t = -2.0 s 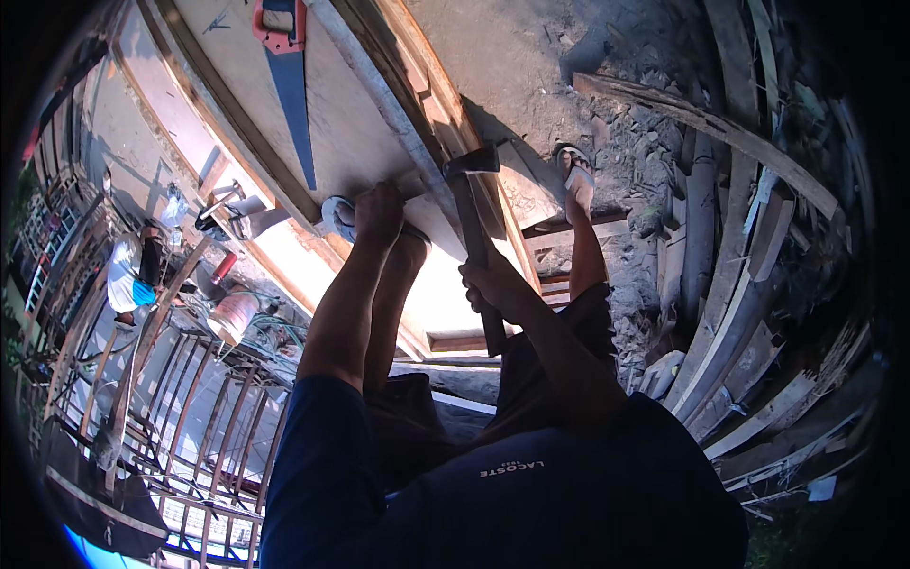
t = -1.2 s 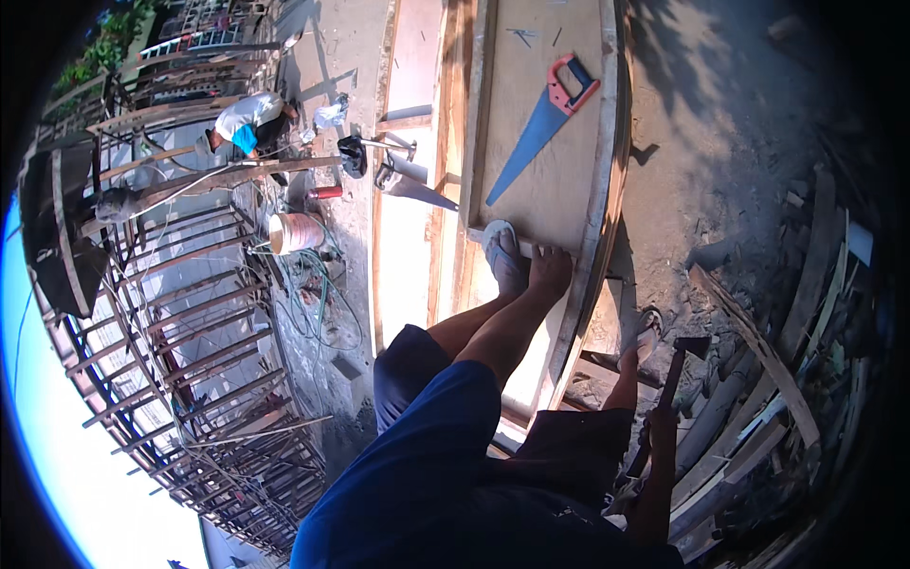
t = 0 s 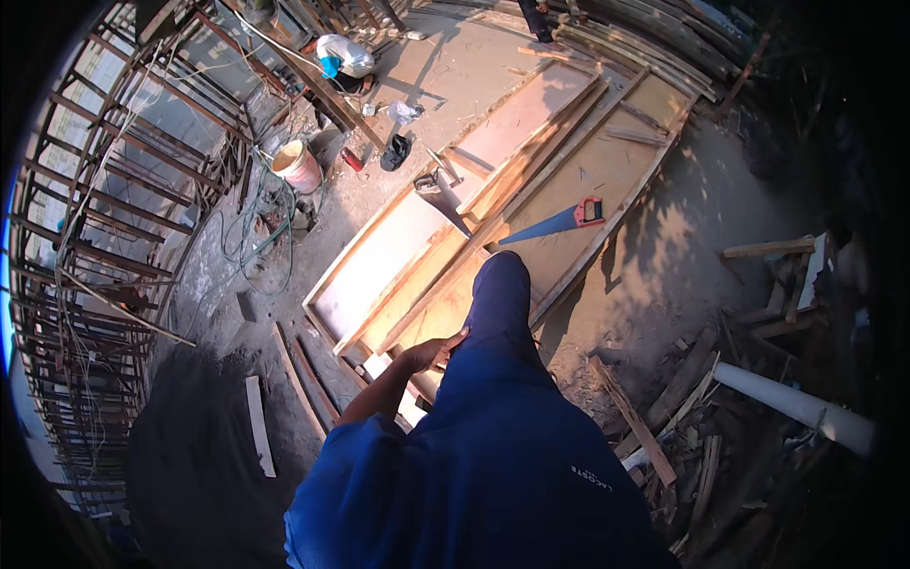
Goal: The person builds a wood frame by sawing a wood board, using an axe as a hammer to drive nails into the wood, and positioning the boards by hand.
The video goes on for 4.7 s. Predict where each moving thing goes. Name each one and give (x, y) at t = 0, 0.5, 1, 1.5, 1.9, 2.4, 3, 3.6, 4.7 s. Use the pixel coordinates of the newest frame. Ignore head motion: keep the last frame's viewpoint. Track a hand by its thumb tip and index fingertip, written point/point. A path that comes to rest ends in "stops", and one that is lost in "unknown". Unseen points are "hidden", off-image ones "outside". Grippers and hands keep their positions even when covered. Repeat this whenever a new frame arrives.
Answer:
axe with wooden handle: hidden hidden hidden hidden hidden hidden (723, 232) (681, 131) (671, 118)
left hand: (459, 330)/(464, 351) (451, 350)/(447, 346) (506, 318)/(496, 312) (525, 288)/(514, 289) (558, 237)/(548, 241) (587, 250)/(575, 258) (609, 238)/(595, 244) (623, 169)/(613, 164) (605, 167)/(589, 161)
right hand: (611, 452)/(612, 452) (614, 469)/(614, 469) (617, 470)/(616, 469) (666, 389)/(664, 390) (696, 295)/(695, 296) (719, 292)/(718, 293) (729, 251)/(726, 252) (691, 135)/(690, 134) (682, 114)/(681, 115)

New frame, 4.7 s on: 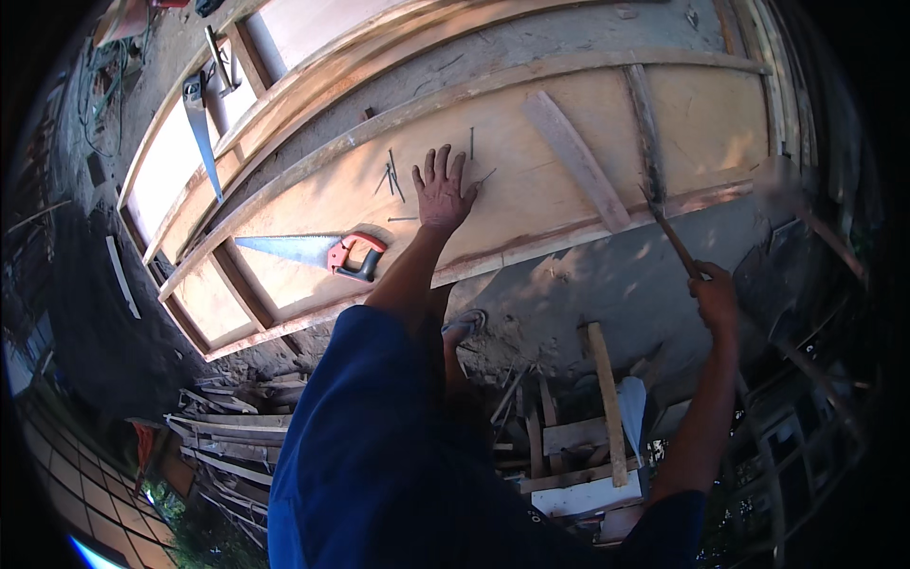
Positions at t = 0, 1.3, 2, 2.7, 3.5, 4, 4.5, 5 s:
axe with wooden handle: (677, 245) (681, 245) (679, 244) (678, 238) (638, 263) (404, 178) (411, 179) (533, 283)
short wood board: (576, 159) (582, 159) (519, 202) (379, 220) (369, 218) (369, 213) (369, 217) (378, 226)
left hand: (471, 184)/(452, 152) (580, 166)/(543, 164) (502, 194)/(508, 189) (400, 217)/(374, 204) (400, 206)/(377, 206) (410, 214)/(385, 211) (415, 214)/(391, 212) (408, 213)/(378, 208)
right hand: (693, 282)/(698, 264) (694, 279)/(696, 263) (693, 273)/(692, 259) (699, 267)/(698, 249) (622, 303)/(626, 295) (435, 217)/(450, 208) (445, 214)/(464, 212) (525, 323)/(531, 305)

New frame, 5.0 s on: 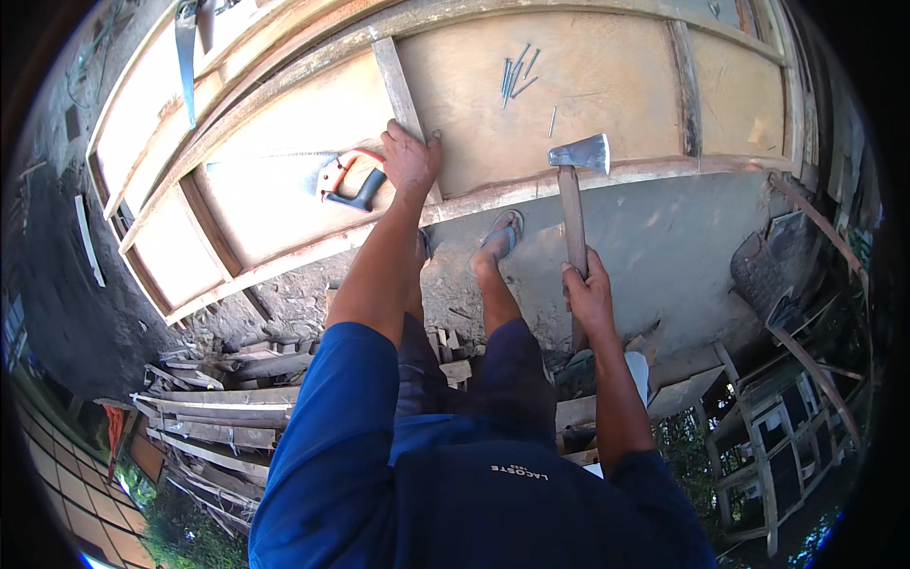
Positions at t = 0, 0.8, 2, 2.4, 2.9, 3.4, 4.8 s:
axe with wooden handle: (573, 220) (472, 256) (349, 255) (387, 246) (434, 207) (461, 154) (473, 218)
hand saw with red handle: (306, 175) (296, 173) (151, 248) (168, 262) (242, 239) (281, 216) (261, 202)
short wood board: (407, 119) (390, 130) (390, 130) (390, 130) (390, 130) (390, 130) (402, 122)
left hand: (426, 134)/(390, 126) (372, 214)/(371, 186) (161, 289)/(149, 266) (189, 313)/(174, 288) (292, 295)/(284, 269) (339, 251)/(329, 224) (406, 144)/(404, 100)
right hand: (563, 267)/(568, 247) (476, 312)/(489, 278) (371, 293)/(376, 251) (390, 287)/(406, 246) (436, 272)/(444, 244) (466, 176)/(466, 171) (481, 263)/(485, 246)

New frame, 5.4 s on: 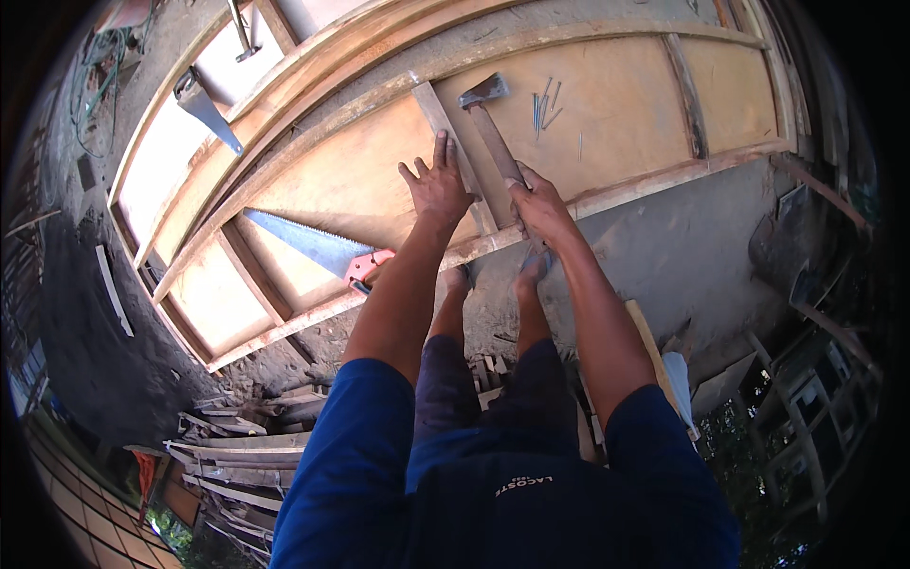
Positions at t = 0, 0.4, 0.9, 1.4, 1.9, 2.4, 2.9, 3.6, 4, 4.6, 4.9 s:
axe with wooden handle: (498, 149) (478, 129) (585, 178) (650, 171) (654, 169) (643, 169) (642, 166) (478, 28) outside (431, 29) (441, 32)
short wood board: (454, 154) (445, 153) (452, 155) (423, 96) stops
steel nail: hidden hidden hidden (523, 116) (517, 114) (489, 85) (381, 71) (392, 57) (407, 63) (404, 65) (408, 71)
left hand: (475, 199)/(448, 139) (470, 198)/(442, 142) (469, 200)/(444, 140) (515, 128)/(504, 131) (516, 120)/(507, 127) (488, 102)/(481, 95) (385, 77)/(385, 84) (408, 68)/(404, 71) (414, 68)/(415, 70) (414, 73)/(412, 74) (394, 86)/(382, 85)
right hand: (509, 181)/(511, 164) (506, 187)/(511, 150) (606, 225)/(609, 201) (678, 203)/(670, 187) (684, 204)/(676, 186) (668, 199)/(659, 183) (658, 190)/(655, 177) (520, 43)/(498, 20) (433, 4)/outside (449, 29)/(436, 16) (450, 19)/outside

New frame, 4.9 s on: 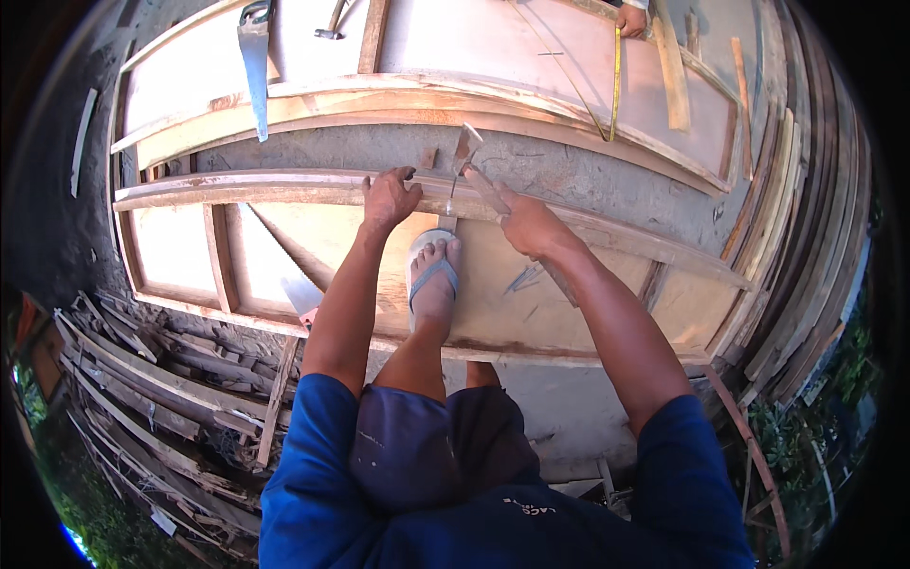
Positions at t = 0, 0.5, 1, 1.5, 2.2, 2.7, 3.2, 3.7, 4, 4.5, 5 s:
axe with wooden handle: (492, 196) (497, 181) (529, 130) (485, 217) (491, 187) (477, 218) (499, 166) (470, 217) (502, 224) (561, 364) (558, 360)
left hand: (422, 186)/(412, 171) (398, 196)/(377, 183) (394, 199)/(372, 179) stops
right hand: (507, 194)/(515, 157) (499, 217)/(502, 185) (516, 163)/(539, 122) (495, 231)/(498, 192) (498, 214)/(501, 172) (481, 240)/(485, 204) (496, 191)/(512, 153) (483, 238)/(476, 202) (512, 250)/(510, 212) (557, 376)/(568, 358) (555, 375)/(564, 355)

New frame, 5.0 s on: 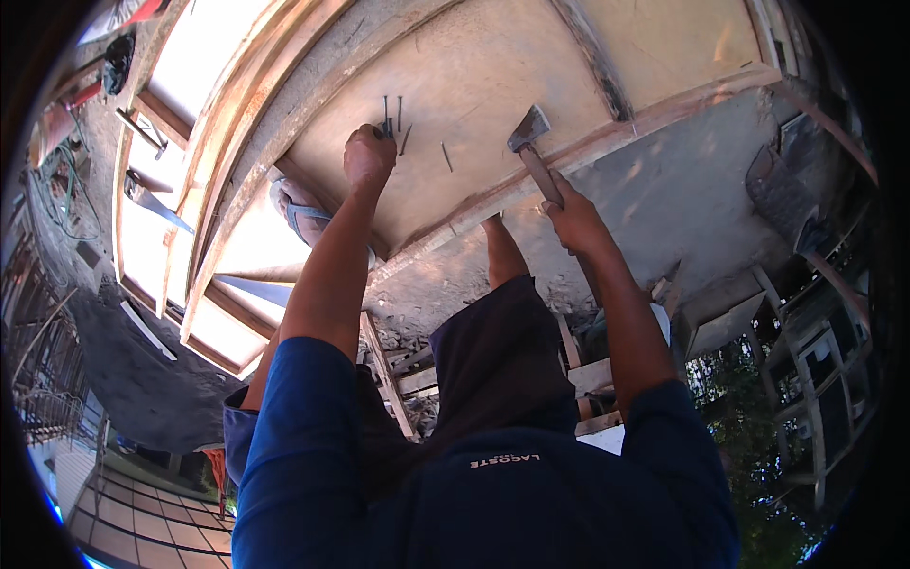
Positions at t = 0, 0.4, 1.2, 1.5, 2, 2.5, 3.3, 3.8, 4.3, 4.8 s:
axe with wooden handle: (545, 182) (542, 176) (547, 154) (550, 166) (496, 317) (389, 305) (414, 341) (382, 326) (431, 338) (411, 317)
steel nail: (384, 129) (407, 143) (464, 240) (430, 287) (336, 314) (352, 299) (377, 276) (403, 247) stops
left hand: (388, 143)/(381, 140) (414, 150)/(405, 153) (469, 248)/(467, 254) (433, 298)/(434, 284) (341, 320)/(342, 311) (331, 337)/(331, 332) (381, 271)/(383, 268) (407, 256)/(409, 248) (399, 251)/(399, 242) (401, 253)/(402, 248)
right hand: (549, 204)/(556, 171) (550, 203)/(554, 169) (555, 177)/(548, 141) (550, 182)/(549, 149) (485, 324)/(491, 306) (392, 326)/(401, 303) (403, 355)/(417, 335) (372, 340)/(385, 321) (412, 342)/(435, 337) (387, 324)/(410, 315)

